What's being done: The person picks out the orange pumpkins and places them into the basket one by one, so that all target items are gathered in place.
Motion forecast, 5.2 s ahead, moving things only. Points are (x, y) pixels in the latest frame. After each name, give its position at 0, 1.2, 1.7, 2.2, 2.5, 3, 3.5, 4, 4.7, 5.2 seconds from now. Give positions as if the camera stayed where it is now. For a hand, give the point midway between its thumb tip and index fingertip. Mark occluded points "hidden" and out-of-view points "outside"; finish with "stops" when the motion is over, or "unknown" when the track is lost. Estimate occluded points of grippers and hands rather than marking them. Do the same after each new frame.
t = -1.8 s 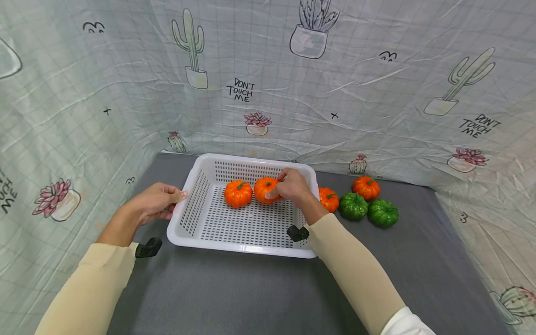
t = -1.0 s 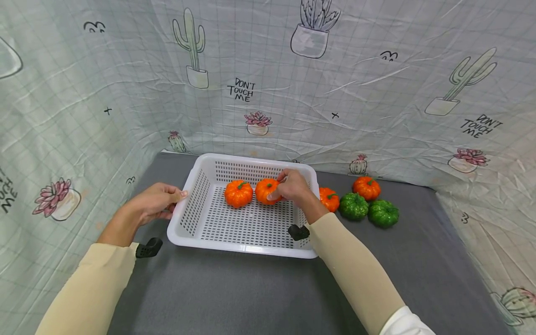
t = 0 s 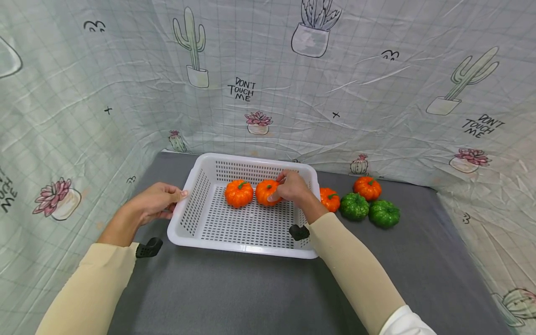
right hand: (271, 190) (271, 193) (273, 190) (288, 174) (303, 168) (321, 165) (335, 163) (351, 164) (366, 169) (376, 173)

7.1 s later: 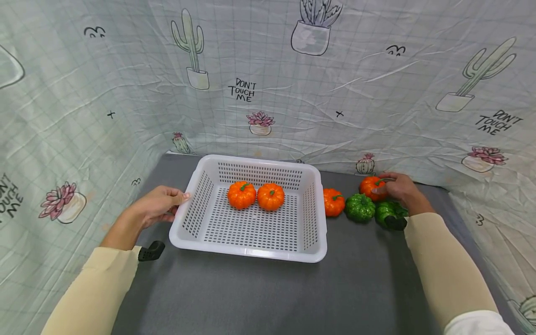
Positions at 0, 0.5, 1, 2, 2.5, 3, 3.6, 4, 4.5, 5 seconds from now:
orange pumpkin with long green stem: (374, 189) (374, 189) (374, 188) (377, 179) (373, 178) (369, 179) (361, 178) (356, 179) (350, 179) (342, 180)
right hand: (376, 183) (376, 183) (378, 185) (379, 176) (374, 176) (370, 176) (363, 175) (358, 176) (352, 176) (345, 178)

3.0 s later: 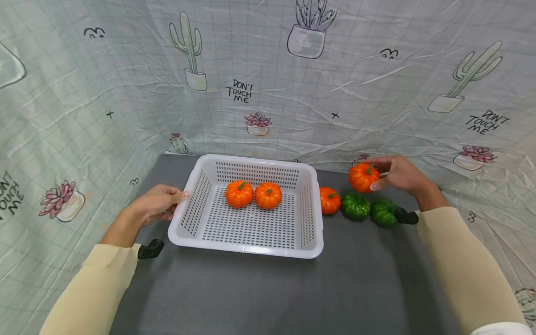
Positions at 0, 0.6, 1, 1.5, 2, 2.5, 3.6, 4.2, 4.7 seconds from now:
orange pumpkin with long green stem: (363, 178) (356, 176) (351, 177) (345, 177) (338, 178) (328, 180) (311, 185) (299, 187) (290, 192)
right hand: (365, 174) (358, 174) (353, 175) (347, 175) (341, 177) (332, 179) (312, 183) (300, 186) (289, 189)

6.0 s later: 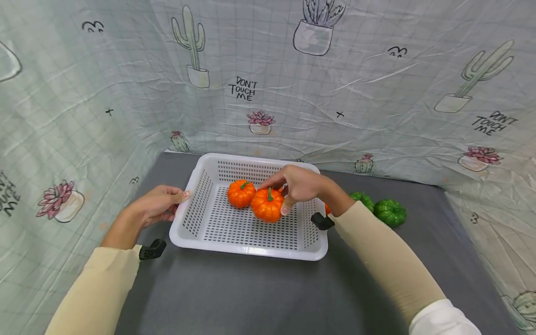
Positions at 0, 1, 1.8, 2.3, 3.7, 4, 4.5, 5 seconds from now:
orange pumpkin with long green stem: (268, 205) (253, 213) (248, 217) (245, 219) (241, 222) stops
right hand: (267, 203) (252, 210) (247, 215) (244, 217) (240, 220) stops

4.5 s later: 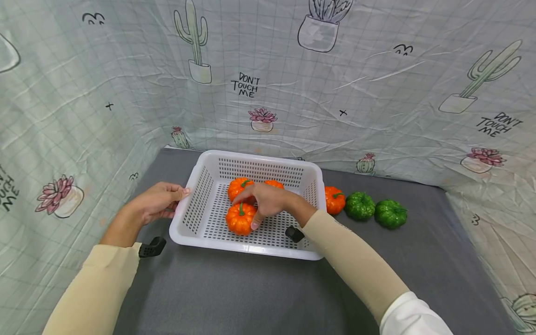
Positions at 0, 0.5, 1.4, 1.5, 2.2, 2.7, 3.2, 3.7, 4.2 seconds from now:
right hand: (239, 217) (238, 218) (238, 220) (238, 220) (244, 216) (259, 205) (277, 198) (298, 195) (315, 192)

